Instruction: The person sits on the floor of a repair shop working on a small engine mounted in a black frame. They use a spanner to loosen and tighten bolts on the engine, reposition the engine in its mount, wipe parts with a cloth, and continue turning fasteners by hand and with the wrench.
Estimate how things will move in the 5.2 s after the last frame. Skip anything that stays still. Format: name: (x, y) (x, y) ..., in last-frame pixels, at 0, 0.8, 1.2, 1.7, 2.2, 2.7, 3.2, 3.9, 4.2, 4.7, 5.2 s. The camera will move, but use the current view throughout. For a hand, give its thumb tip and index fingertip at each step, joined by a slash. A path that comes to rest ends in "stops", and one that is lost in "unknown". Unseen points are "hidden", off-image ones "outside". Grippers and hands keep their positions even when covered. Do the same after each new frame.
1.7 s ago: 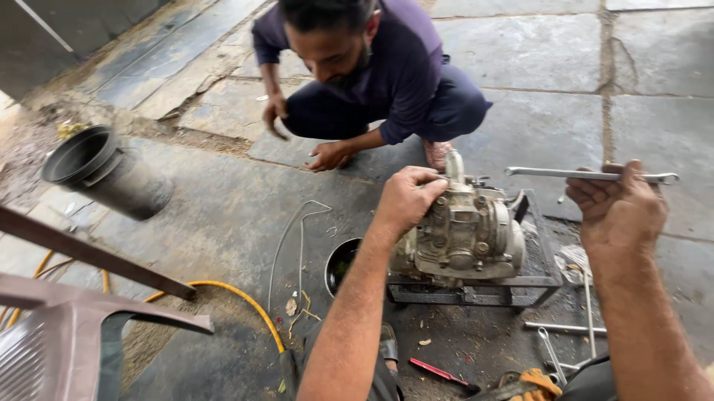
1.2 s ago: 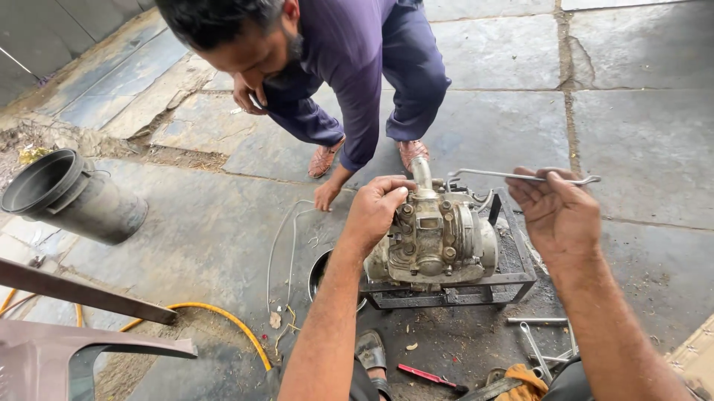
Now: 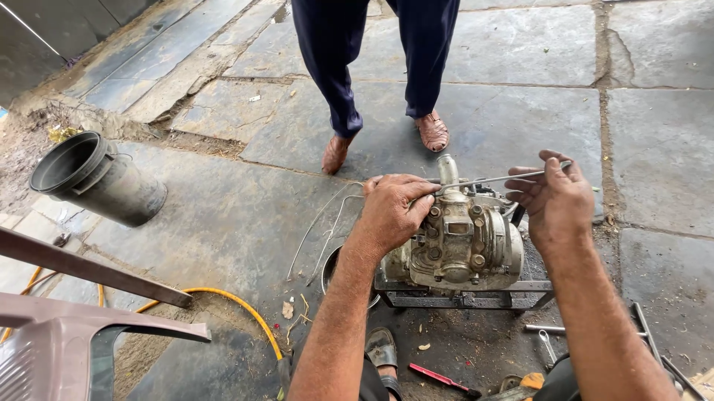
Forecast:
silver ring spanner: (500, 178) (504, 177) (509, 175) (564, 156) (577, 197) (612, 210) (557, 181) (534, 191) (537, 198) (530, 200) (520, 199)
small metal engine: (455, 236) (457, 234) (456, 234) (462, 233) (471, 232) stops
left hand: (430, 199)/(438, 190) (465, 258)/(434, 185) (465, 257)/(435, 185) (464, 251)/(428, 169) (456, 256)/(421, 168) (450, 254)/(421, 169) (449, 253)/(426, 172) (454, 256)/(429, 175) (457, 250)/(431, 174) (459, 249)/(432, 177) (459, 241)/(432, 184)
right hand: (553, 161)/(538, 155) (543, 158)/(548, 153) (545, 156)/(555, 150) (610, 151)/(608, 149) (562, 198)/(571, 199) (642, 189)/(649, 198) (573, 160)/(584, 166) (555, 171)/(552, 170) (547, 194)/(541, 192) (546, 212)/(534, 210) (544, 200)/(540, 221)

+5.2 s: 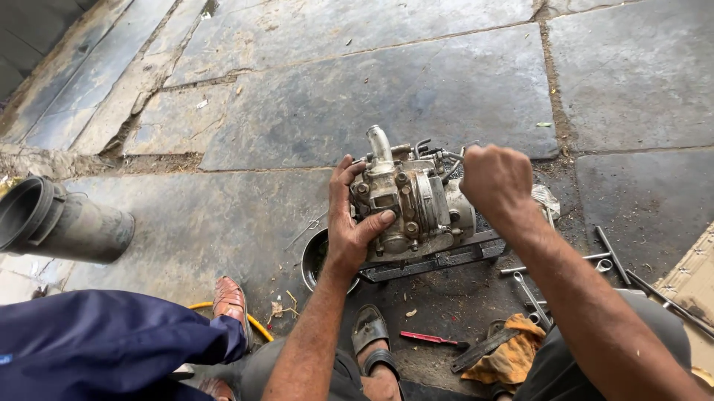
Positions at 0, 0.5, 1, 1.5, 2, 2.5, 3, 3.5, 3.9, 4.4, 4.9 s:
silver ring spanner: (460, 157) (469, 172) (521, 158) (530, 129) (462, 117) (448, 111) (446, 118) (460, 192) (514, 152) (494, 199) (482, 207)
small metal engine: (406, 204) (407, 211) (414, 204) (412, 207) (410, 198) (406, 192) (401, 202) (397, 208) (401, 213) (394, 210) (385, 215)
left hand: (392, 216)/(362, 165) (381, 222)/(356, 167) (375, 213)/(342, 161) (366, 221)/(341, 168) (372, 223)/(341, 171) (375, 220)/(346, 170) (370, 226)/(348, 171) (372, 225)/(346, 170) stops
right hand: (482, 153)/(483, 175) (474, 199)/(482, 184) (532, 154)/(525, 152) (531, 104)/(522, 118) (465, 69)/(461, 70) (451, 67)/(440, 68) (439, 74)/(443, 86) (440, 178)/(443, 191) (493, 141)/(488, 154) (476, 189)/(472, 198) (457, 214)/(453, 218)

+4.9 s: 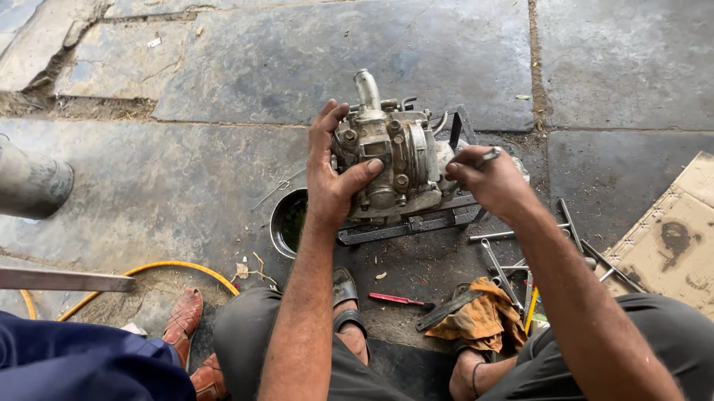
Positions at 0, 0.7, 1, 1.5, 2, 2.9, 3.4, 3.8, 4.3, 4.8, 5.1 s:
silver ring spanner: (477, 163) (476, 227) (451, 240) (508, 208) (505, 182) (494, 194) (486, 204) (458, 232) (463, 239) (501, 214) (495, 201)
right hand: (453, 169)/(447, 173) (463, 217)/(453, 213) (446, 252)/(448, 251) (500, 205)/(489, 196) (496, 179)/(490, 177) (484, 184)/(472, 185) (471, 194)/(462, 191) (443, 238)/(449, 221) (447, 239)/(459, 232) (474, 199)/(470, 203) (467, 192)/(465, 191)

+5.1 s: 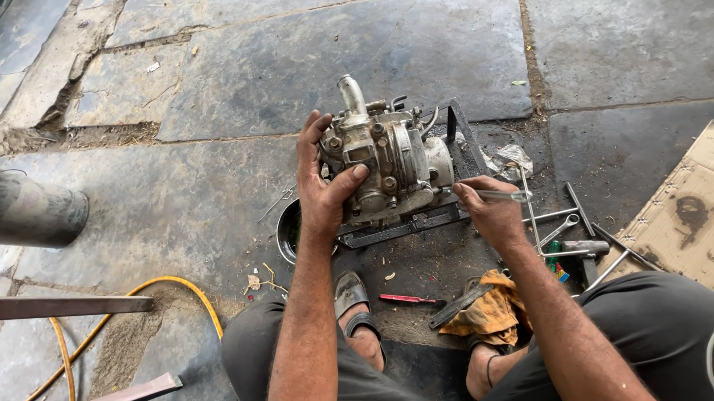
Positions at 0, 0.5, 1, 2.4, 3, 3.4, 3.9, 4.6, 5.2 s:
silver ring spanner: (489, 194) (471, 195) (464, 237) (445, 67) (459, 126) (469, 133) (429, 108) (440, 101) (426, 112)
right hand: (459, 187)/(458, 186) (447, 181)/(451, 196) (449, 219)/(453, 202) (423, 71)/(429, 89) (435, 116)/(437, 123) (455, 118)/(452, 112) (419, 115)/(422, 127) (428, 112)/(426, 119) (416, 120)/(420, 130)

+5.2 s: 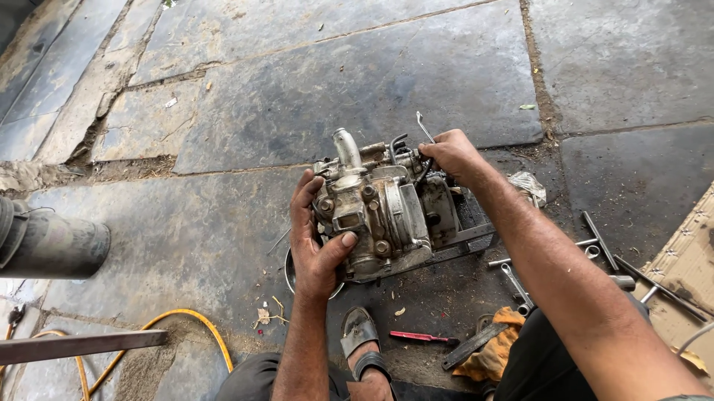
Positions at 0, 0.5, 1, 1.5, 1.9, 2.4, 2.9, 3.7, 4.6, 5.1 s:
silver ring spanner: (431, 139) (431, 139) (432, 142) (433, 139) (431, 140) (427, 141) (426, 139) (426, 141) (520, 112) (528, 127)
small metal engine: (379, 214) (380, 214) (381, 216) (379, 217) (377, 216) (378, 215) (383, 213) (391, 206) (394, 212) (398, 211)
left hand: (353, 238)/(319, 177) (351, 238)/(316, 177) (350, 239)/(316, 179) (349, 242)/(315, 180) (348, 240)/(313, 180) (347, 239)/(312, 180) (345, 239)/(313, 182) (342, 237)/(309, 180) (344, 239)/(309, 180) (333, 232)/(302, 172)
right hand: (420, 148)/(424, 158) (419, 149)/(421, 159) (420, 151)/(424, 161) (420, 156)/(418, 154) (420, 156)/(417, 153) (416, 150)/(420, 161) (417, 154)/(415, 155) (416, 148)/(417, 159) (501, 115)/(503, 121) (526, 139)/(530, 140)

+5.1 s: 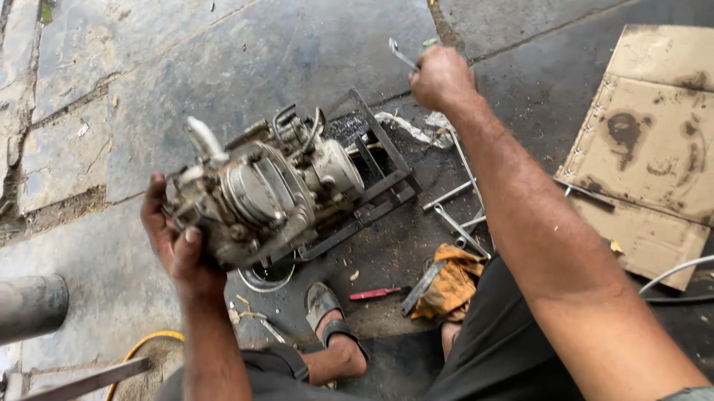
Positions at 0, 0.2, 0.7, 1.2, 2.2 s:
silver ring spanner: (413, 65) (421, 58) (434, 139) (419, 229) (260, 292)
small metal engine: (262, 192) (267, 199) (246, 197) (278, 232) (213, 260)
left hand: (193, 233)/(158, 179) (196, 230)/(160, 182) (165, 214)/(140, 188) (221, 235)/(174, 205) (271, 349)/(269, 342)
right hand: (414, 78)/(421, 78) (414, 71)/(423, 75) (428, 152)/(433, 155) (402, 195)/(406, 206) (250, 310)/(266, 312)

